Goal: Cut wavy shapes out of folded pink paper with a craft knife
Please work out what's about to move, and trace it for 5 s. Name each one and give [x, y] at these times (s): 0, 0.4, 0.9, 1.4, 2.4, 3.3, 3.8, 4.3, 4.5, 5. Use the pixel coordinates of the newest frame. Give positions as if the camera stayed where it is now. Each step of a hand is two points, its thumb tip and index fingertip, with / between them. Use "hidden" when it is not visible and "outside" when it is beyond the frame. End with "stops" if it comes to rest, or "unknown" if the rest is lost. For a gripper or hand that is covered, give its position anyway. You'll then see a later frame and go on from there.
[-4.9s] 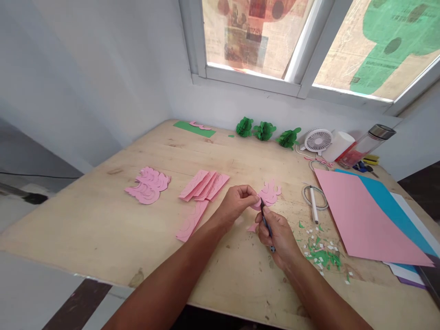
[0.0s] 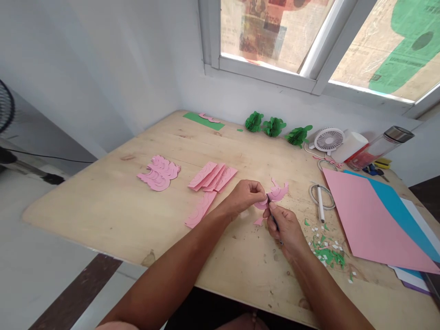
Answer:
small dark craft snips: [273, 217] [273, 217] [274, 216] [275, 210] [294, 201] [293, 201] [283, 214] stops
pink wavy paper cutout: [271, 196] [271, 196] [270, 196] [268, 199] [279, 201] [275, 196] [275, 183] [277, 186] [276, 184] [281, 189]
left hand: [266, 198]/[265, 201] [266, 198]/[265, 201] [268, 196]/[266, 199] [271, 191]/[269, 192] [279, 201]/[275, 199] [270, 195]/[265, 196] [268, 187]/[259, 187] [271, 190]/[265, 189] [269, 189]/[262, 189] [274, 193]/[271, 196]
right hand: [270, 203]/[265, 217] [269, 204]/[265, 217] [271, 202]/[266, 216] [274, 202]/[268, 215] [283, 199]/[281, 202] [282, 201]/[281, 206] [285, 201]/[272, 207] [279, 199]/[269, 210] [278, 199]/[267, 209] [281, 198]/[274, 213]

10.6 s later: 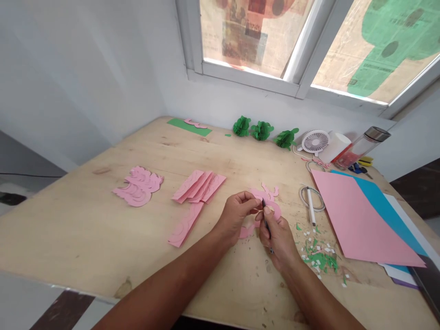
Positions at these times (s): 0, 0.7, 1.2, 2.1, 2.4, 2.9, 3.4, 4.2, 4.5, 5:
small dark craft snips: [267, 223] [267, 226] [283, 214] [285, 210] [284, 210] [286, 210] [278, 220] [270, 224] stops
pink wavy paper cutout: [265, 201] [246, 187] [264, 197] [269, 203] [271, 201] [272, 200] [266, 190] stops
left hand: [263, 201]/[257, 207] [248, 189]/[243, 192] [261, 201]/[257, 200] [267, 206]/[265, 206] [265, 205]/[262, 209] [269, 211]/[265, 213] [263, 200]/[260, 204] stops
right hand: [267, 208]/[259, 220] [264, 209]/[255, 218] [275, 205]/[270, 211] [273, 208]/[274, 215] [273, 207]/[272, 209] [274, 207]/[274, 212] [278, 204]/[267, 213] [269, 207]/[260, 218] stops

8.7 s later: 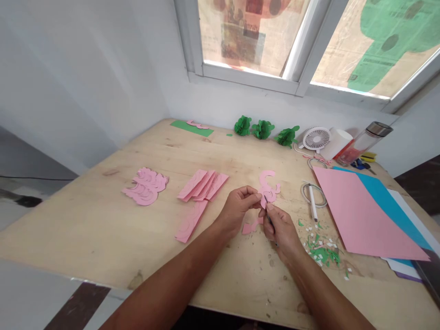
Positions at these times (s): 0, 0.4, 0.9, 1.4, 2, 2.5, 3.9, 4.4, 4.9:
small dark craft snips: [269, 218] [269, 218] [269, 218] [270, 218] [268, 218] [269, 218] [268, 217] [271, 216] [292, 206]
left hand: [265, 196]/[261, 202] [264, 196]/[261, 201] [265, 196]/[262, 202] [267, 197]/[262, 203] [264, 195]/[260, 200] [265, 195]/[261, 200] [264, 195]/[261, 200] [262, 194]/[259, 198] [254, 196]/[253, 196]
right hand: [268, 204]/[261, 216] [268, 204]/[262, 217] [268, 203]/[263, 217] [268, 203]/[263, 217] [267, 204]/[261, 218] [267, 205]/[262, 218] [267, 203]/[262, 217] [272, 202]/[263, 214] [284, 198]/[283, 203]

